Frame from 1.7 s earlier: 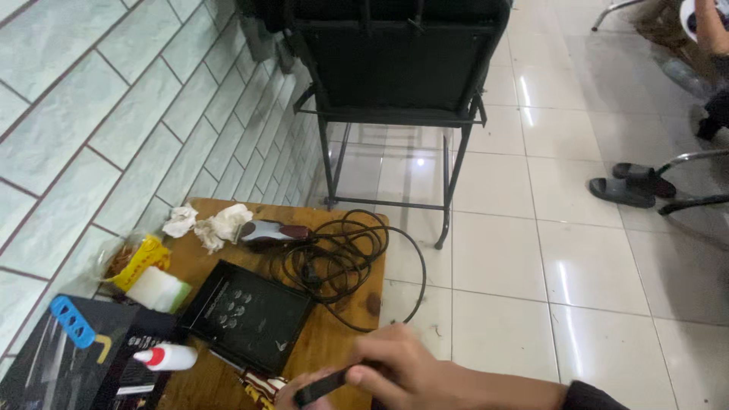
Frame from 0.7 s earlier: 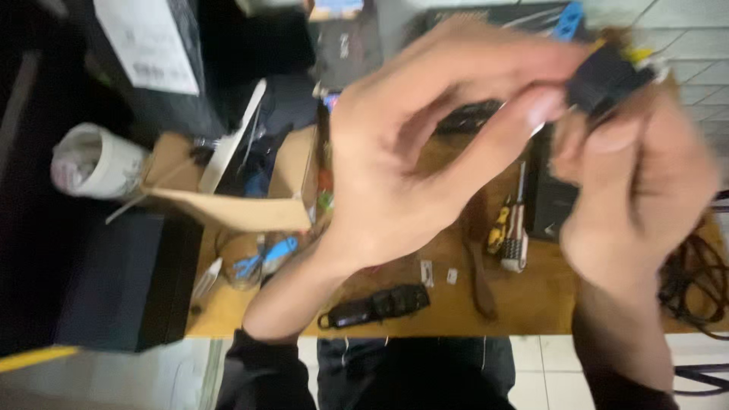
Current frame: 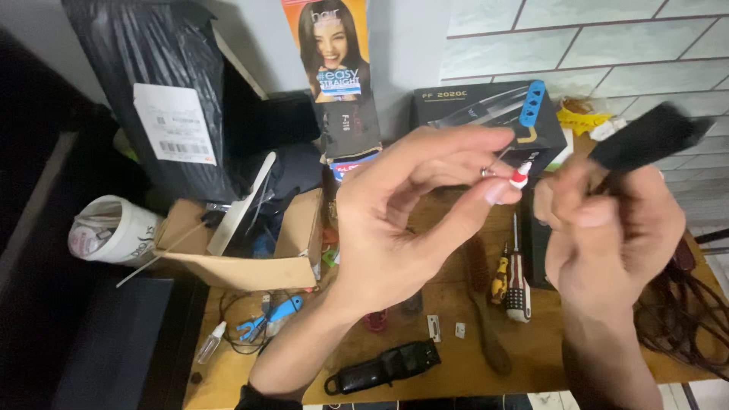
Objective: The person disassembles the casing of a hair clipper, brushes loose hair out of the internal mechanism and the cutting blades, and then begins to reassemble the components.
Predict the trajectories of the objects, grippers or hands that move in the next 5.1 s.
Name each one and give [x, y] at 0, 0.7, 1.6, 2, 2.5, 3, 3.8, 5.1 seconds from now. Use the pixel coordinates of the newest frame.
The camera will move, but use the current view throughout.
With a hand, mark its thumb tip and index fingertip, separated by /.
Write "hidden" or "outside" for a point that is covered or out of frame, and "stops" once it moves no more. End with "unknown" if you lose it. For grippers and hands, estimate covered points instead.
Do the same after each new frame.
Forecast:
small black cleaning brush: [636, 146] [645, 172] [718, 127] [675, 123] [646, 94] [679, 74] [674, 85] [647, 79]
small metal wire spring: [487, 172] [543, 172] [585, 133] [573, 152] [572, 142] [579, 118] [581, 118] [601, 114]
left hand: [494, 189]/[494, 144] [542, 182]/[572, 93] [574, 153]/[586, 71] [555, 156]/[569, 77] [560, 141]/[552, 95] [567, 129]/[563, 100] [564, 124]/[565, 76] [595, 108]/[611, 65]
right hand: [587, 197]/[568, 200] [548, 179]/[563, 166] [606, 142]/[606, 150] [575, 162]/[585, 135] [580, 154]/[568, 147] [595, 140]/[577, 129] [589, 125]/[594, 118] [606, 112]/[614, 120]

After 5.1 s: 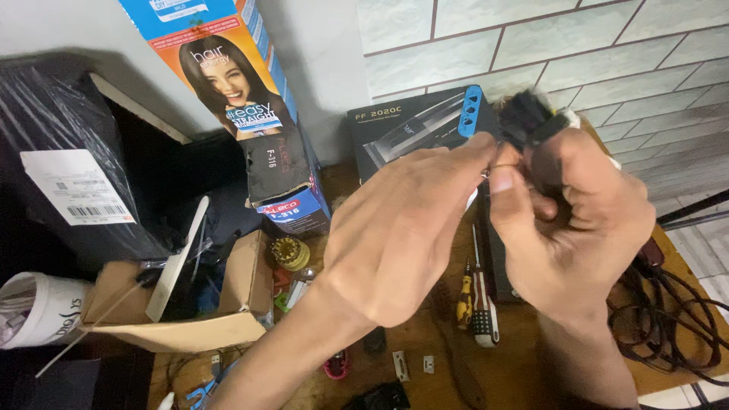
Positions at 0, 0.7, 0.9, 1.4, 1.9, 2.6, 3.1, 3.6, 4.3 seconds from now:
small black cleaning brush: [533, 128] [579, 110] [492, 154] [521, 126] [485, 113] [514, 176] hidden hidden [445, 182]
small metal wire spring: [486, 172] [474, 154] [455, 145] [450, 162] [454, 191] [429, 188] hidden hidden [389, 205]
left hand: [475, 169]/[467, 139] [464, 172]/[463, 139] [451, 161]/[448, 142] [449, 171]/[410, 111] [456, 201]/[424, 147] [424, 206]/[391, 154] [401, 208]/[358, 157] [370, 216]/[333, 166] [393, 214]/[356, 184]
right hand: [499, 163]/[511, 169] [592, 156]/[558, 179] [551, 165]/[526, 214] [546, 147]/[530, 209] [533, 138]/[516, 197] [533, 173]/[507, 220] unknown

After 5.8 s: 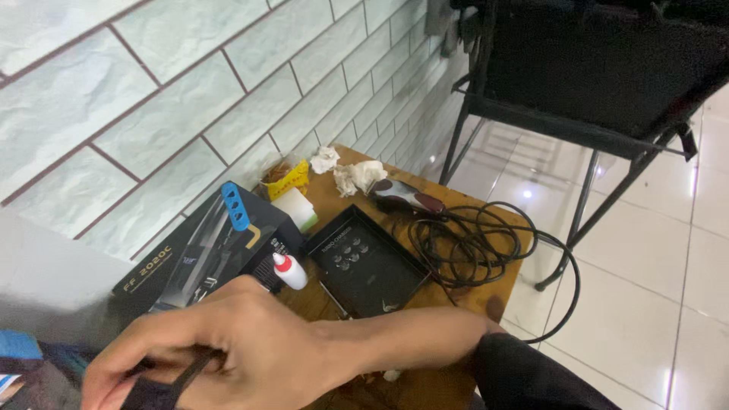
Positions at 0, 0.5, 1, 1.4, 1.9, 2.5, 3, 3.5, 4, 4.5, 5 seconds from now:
small black cleaning brush: [177, 382] [262, 304] [228, 266] [173, 347] [272, 258] [214, 310] [197, 296] [215, 312] [191, 294] [214, 314] [173, 319]
small metal wire spring: hidden [138, 360] outside outside outside outside outside outside outside outside outside
right hand: [152, 396]/[115, 387] [186, 358]/[170, 329] [232, 289]/[258, 293] [175, 358]/[218, 358] [249, 268]/[272, 293] [209, 312]/[251, 334] [186, 274]/[257, 269] [206, 304]/[261, 281] [179, 284]/[242, 274] [192, 299]/[259, 285] [147, 402]/[149, 381]

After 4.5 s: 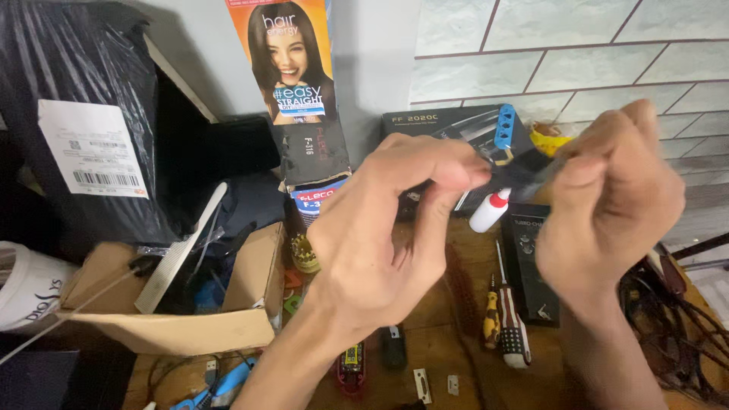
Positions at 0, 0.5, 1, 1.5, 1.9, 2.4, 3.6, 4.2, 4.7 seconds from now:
small black cleaning brush: [533, 175] hidden [659, 194] [598, 222] [633, 115] [489, 134] [563, 180] [503, 167] [516, 189]
small metal wire spring: [486, 159] [486, 156] [498, 156] [495, 164] [463, 139] [440, 129] [516, 139] hidden hidden
left hand: [461, 169]/[448, 158] [474, 170]/[446, 120] [486, 169]/[487, 148] [483, 179]/[485, 159] [452, 162]/[455, 152] [438, 153]/[437, 142] [471, 179]/[472, 167] [466, 186]/[470, 177] [470, 198]/[476, 187]
right hand: [580, 144]/[563, 186] [525, 183]/[514, 173] [520, 165]/[531, 165] [500, 172]/[510, 155] [568, 131]/[550, 143] [489, 174]/[481, 186] [578, 179]/[561, 201] [542, 164]/[534, 176] [562, 196]/[547, 193]

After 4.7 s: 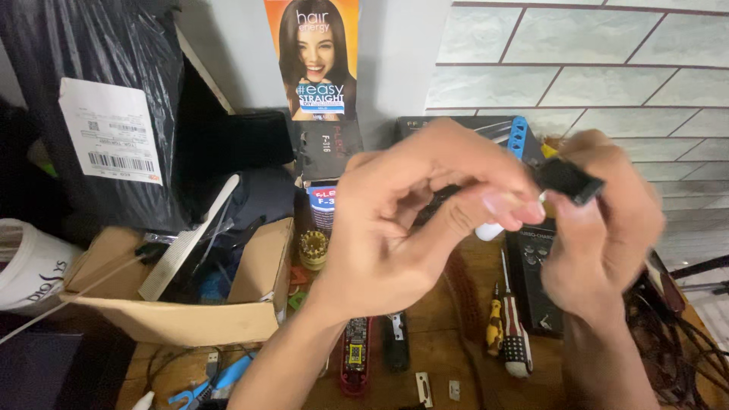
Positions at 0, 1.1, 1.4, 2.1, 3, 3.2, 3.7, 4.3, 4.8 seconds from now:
small black cleaning brush: [567, 182] [552, 107] [586, 192] hidden hidden [438, 295] [447, 345] stops
small metal wire spring: hidden hidden hidden hidden hidden hidden hidden [522, 261] [529, 227]
small white plastic blade guide: [454, 389] [454, 389] [454, 389] [454, 389] [454, 389] [454, 389] [465, 374] [479, 359] [581, 241]
left hand: [499, 199]/[506, 189] [500, 212]/[505, 205] [481, 229]/[484, 217] [449, 260]/[453, 257] [437, 290]/[438, 290] [434, 290]/[434, 290] [446, 240]/[442, 239] [516, 263]/[519, 252] [519, 249]/[526, 188]
right hand: [582, 206]/[565, 204] [578, 147]/[563, 166] [589, 201]/[559, 209] [447, 276]/[453, 276] unknown

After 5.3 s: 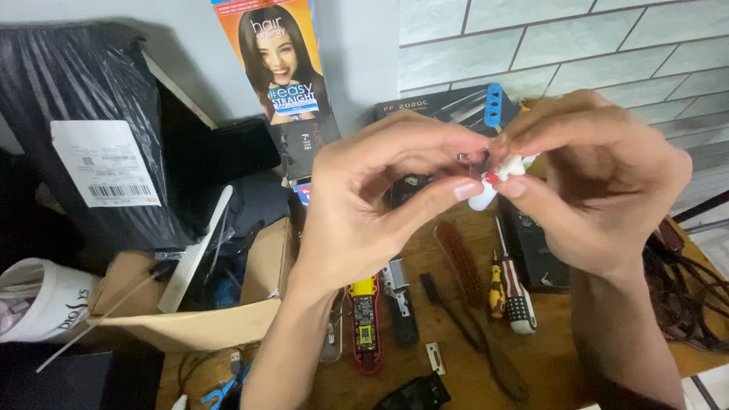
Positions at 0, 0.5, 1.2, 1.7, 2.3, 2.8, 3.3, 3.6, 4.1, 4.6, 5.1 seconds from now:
small metal wire spring: [469, 163] [475, 164] [488, 176] [490, 181] [492, 188] [488, 185] [484, 178] [484, 177] [479, 173] [489, 190] hidden
small white plastic blade guide: [510, 166] [518, 155] [537, 158] [547, 163] [528, 168] [524, 172] [518, 166] [519, 166] [548, 167] [535, 166] [546, 196]
left hand: [467, 187]/[470, 147] [478, 184]/[478, 147] [497, 195]/[493, 155] [497, 199]/[493, 158] [502, 203]/[494, 165] [503, 198]/[490, 161] [502, 190]/[489, 154] [501, 187]/[486, 153] [488, 188]/[472, 143] [504, 198]/[491, 156] [514, 220]/[528, 175]
right hand: [505, 170]/[524, 138] [536, 169]/[508, 165] [555, 169]/[523, 159] [557, 173]/[527, 154] [558, 176]/[522, 158] [552, 178]/[514, 158] [548, 172]/[507, 155] [549, 169]/[511, 156] [570, 184]/[534, 157] [558, 181]/[525, 162] [560, 203]/[542, 181]

